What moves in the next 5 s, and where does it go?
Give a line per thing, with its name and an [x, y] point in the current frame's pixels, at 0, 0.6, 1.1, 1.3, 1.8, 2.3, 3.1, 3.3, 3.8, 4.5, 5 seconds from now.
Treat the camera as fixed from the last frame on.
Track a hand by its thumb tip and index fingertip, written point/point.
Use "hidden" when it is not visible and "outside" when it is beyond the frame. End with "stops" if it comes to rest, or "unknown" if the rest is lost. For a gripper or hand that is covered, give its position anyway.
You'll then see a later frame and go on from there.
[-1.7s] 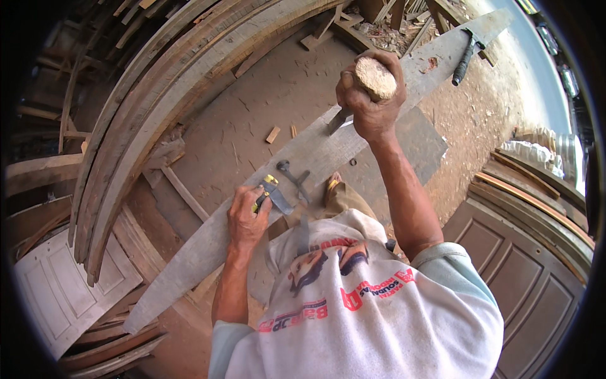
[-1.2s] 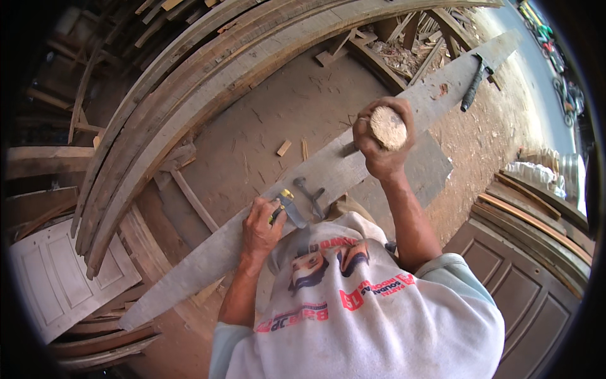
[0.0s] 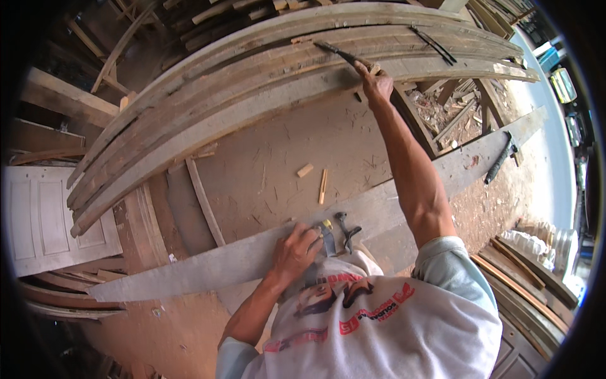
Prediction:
wooden-handled chisel: [352, 60] [363, 79] stops
small white glue bottle: [417, 197] [421, 196] [419, 203] [421, 204] [390, 224] [367, 244] [359, 239] stops
right hand: [355, 63]/[364, 69] [417, 192]/[428, 174] [418, 207]/[421, 184] [419, 207]/[423, 189] [387, 227]/[394, 219] [375, 245]/[379, 237] [370, 239]/[376, 236] stops

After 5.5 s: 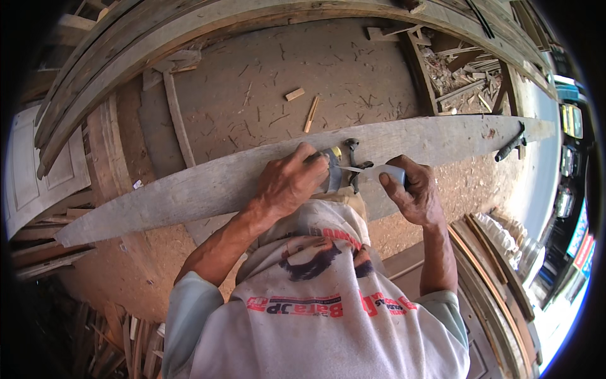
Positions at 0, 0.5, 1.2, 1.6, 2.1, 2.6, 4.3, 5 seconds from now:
small white glue bottle: [388, 173] [390, 174] [392, 175] [399, 171] [413, 163] [420, 150] [431, 155] [431, 155]

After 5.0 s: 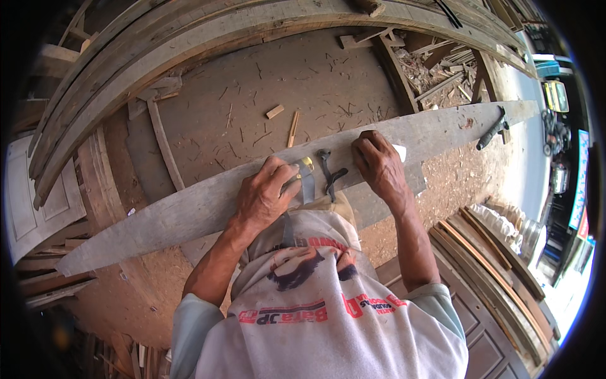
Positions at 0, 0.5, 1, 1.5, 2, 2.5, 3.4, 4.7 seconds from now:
left hand: [297, 184]/[294, 171] [298, 184]/[294, 171] [298, 184]/[294, 171] [298, 185]/[295, 170] [296, 185]/[293, 171] [297, 184]/[293, 171] [296, 184]/[293, 170] [309, 179]/[304, 166]
right hand: [358, 154]/[359, 146] [363, 150]/[365, 139] [365, 154]/[365, 143] [364, 153]/[365, 145] [362, 156]/[364, 144] [362, 153]/[362, 141] [366, 152]/[365, 142] [371, 149]/[369, 141]

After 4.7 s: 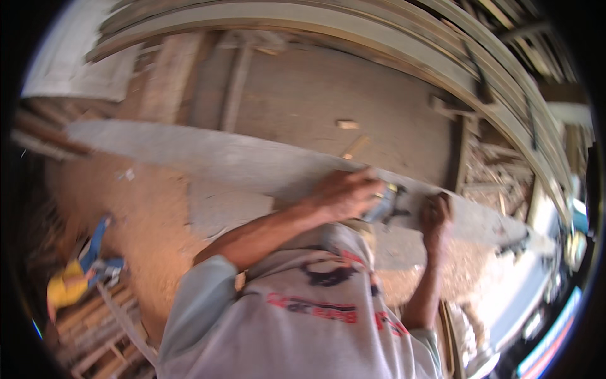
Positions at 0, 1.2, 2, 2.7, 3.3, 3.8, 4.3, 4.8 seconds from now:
wooden-handled chisel: [480, 81] [480, 81] [480, 81] [505, 195] [481, 207] [477, 206] [477, 205] [486, 232]
yellow-black tool with grey strip: [384, 195] [383, 191] [382, 191] [376, 188] stops
left hand: [375, 202]/[378, 190] [371, 199]/[372, 188] [367, 201]/[371, 190] [365, 197]/[370, 185] [365, 197]/[371, 185] [367, 200]/[371, 186] [362, 200]/[369, 186] [363, 194]/[368, 182]
right hand: [428, 208]/[430, 201] [425, 197]/[428, 192] [490, 105]/[503, 102] [557, 190]/[551, 184] [512, 208]/[518, 195] [507, 219]/[512, 200] [492, 238]/[508, 216] [477, 230]/[494, 221]

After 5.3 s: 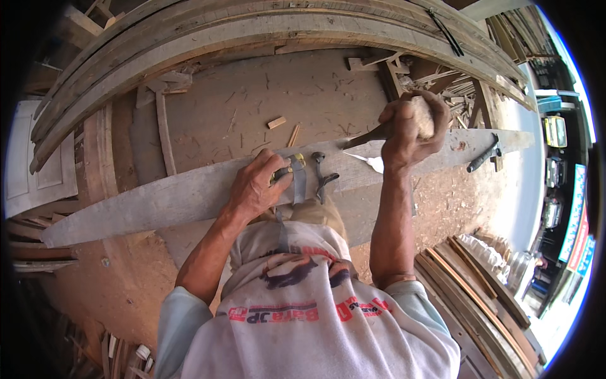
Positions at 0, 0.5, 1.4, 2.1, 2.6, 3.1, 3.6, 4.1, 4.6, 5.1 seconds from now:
wooden-handled chisel: [386, 130] [419, 60] [356, 14] stops
small white glue bottle: [376, 164] [376, 164] [376, 164] [360, 182] [352, 196] [347, 194] [344, 194] [346, 195] [370, 161] [369, 163]
yellow-black tool with grey strip: [294, 165] [294, 167] [294, 167] [295, 167] [298, 168] [298, 168] [299, 168] [299, 169] [281, 171] [266, 170]
left hand: [288, 178]/[284, 166] [291, 180]/[286, 166] [289, 180]/[285, 168] [289, 180]/[287, 168] [290, 182]/[289, 172] [293, 184]/[291, 173] [293, 184]/[291, 172] [293, 184]/[292, 172] [276, 181]/[275, 170] [264, 176]/[262, 165]
right hand: [411, 106]/[421, 95] [455, 62]/[439, 61] [384, 152]/[389, 137] [355, 190]/[358, 173] [344, 202]/[349, 193] [339, 201]/[347, 193] [338, 200]/[346, 192] [340, 198]/[347, 191] [358, 171]/[367, 163] [348, 171]/[371, 157]

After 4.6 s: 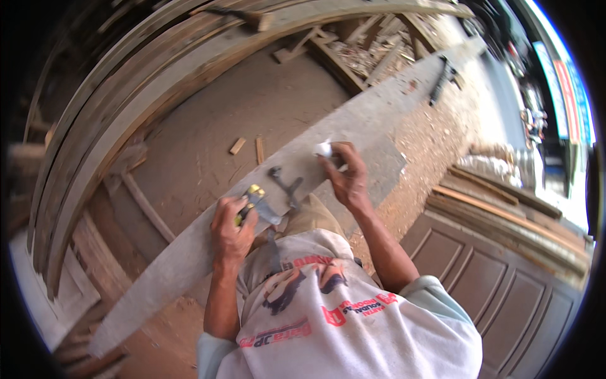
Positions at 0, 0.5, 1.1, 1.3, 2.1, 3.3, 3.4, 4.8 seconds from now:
yellow-black tool with grey strip: [251, 199] [232, 203] [260, 220] [268, 221] [286, 222] [204, 256] [204, 256] [180, 224]
left hand: [252, 209]/[245, 201] [241, 209]/[234, 201] [277, 228]/[277, 217] [289, 228]/[289, 217] [303, 229]/[292, 220] [205, 274]/[190, 272] [205, 273]/[190, 271] [282, 330]/[275, 332]
right hand: [322, 162]/[326, 150] [313, 167]/[327, 143] [315, 249]/[309, 225] [325, 239]/[322, 223] [338, 238]/[334, 228] [235, 227]/[218, 212] [236, 225]/[219, 213] [230, 206]/[220, 171]

